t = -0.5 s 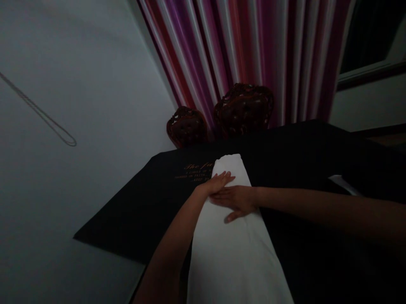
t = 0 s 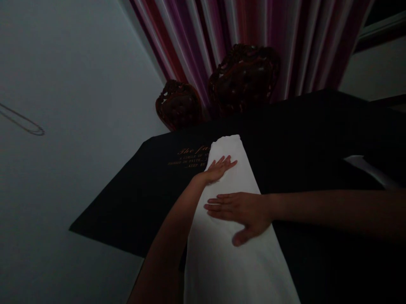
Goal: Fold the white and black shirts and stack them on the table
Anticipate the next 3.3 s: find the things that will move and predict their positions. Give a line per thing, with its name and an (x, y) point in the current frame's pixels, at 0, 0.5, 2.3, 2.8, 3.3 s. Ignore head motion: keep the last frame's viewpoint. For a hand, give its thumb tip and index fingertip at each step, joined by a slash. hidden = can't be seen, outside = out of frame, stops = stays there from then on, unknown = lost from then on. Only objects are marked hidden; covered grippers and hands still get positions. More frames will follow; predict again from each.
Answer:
white shirt: (230, 226) (230, 226) (239, 182) (240, 186) outside
left hand: (231, 164)/(237, 163) (224, 243)/(232, 216) (216, 193)/(205, 181) unknown
right hand: (239, 248)/(210, 215) outside unknown

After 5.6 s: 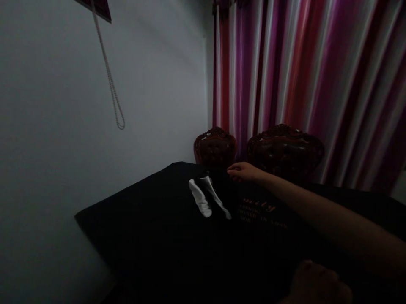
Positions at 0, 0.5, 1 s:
black shirt: (219, 184) (220, 194) (281, 219)
right hand: (227, 173)/(227, 174) (222, 196)/(225, 197) (304, 211)/(312, 217)

